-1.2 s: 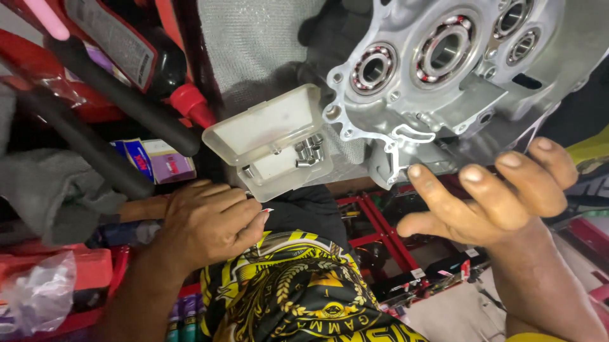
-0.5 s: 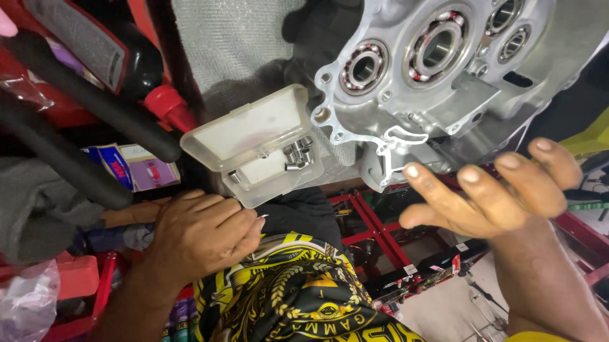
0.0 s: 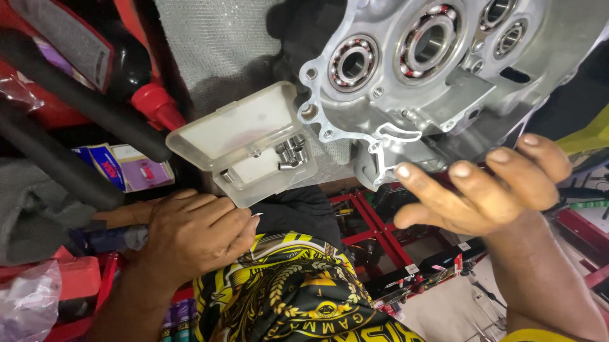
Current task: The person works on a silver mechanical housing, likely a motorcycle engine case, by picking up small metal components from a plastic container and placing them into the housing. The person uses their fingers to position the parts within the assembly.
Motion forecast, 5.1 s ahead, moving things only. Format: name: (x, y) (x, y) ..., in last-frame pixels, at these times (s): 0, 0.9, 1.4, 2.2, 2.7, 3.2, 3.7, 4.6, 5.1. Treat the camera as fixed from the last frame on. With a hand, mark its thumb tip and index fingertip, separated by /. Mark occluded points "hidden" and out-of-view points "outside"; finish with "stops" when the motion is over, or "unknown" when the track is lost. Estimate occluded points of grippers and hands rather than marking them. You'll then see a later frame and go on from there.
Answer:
right hand: (396, 232)/(409, 175) (410, 219)/(428, 165) (415, 220)/(432, 163) (422, 219)/(443, 160) (418, 218)/(442, 163) (420, 240)/(439, 168) (429, 248)/(442, 168) (390, 245)/(414, 166) (395, 263)/(407, 173)

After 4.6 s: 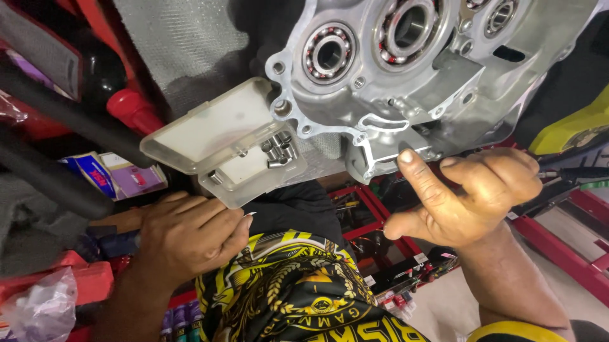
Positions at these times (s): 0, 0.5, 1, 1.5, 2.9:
right hand: (384, 240)/(405, 157) (389, 258)/(398, 164) (380, 261)/(383, 168) (374, 267)/(379, 175) (390, 266)/(390, 210)

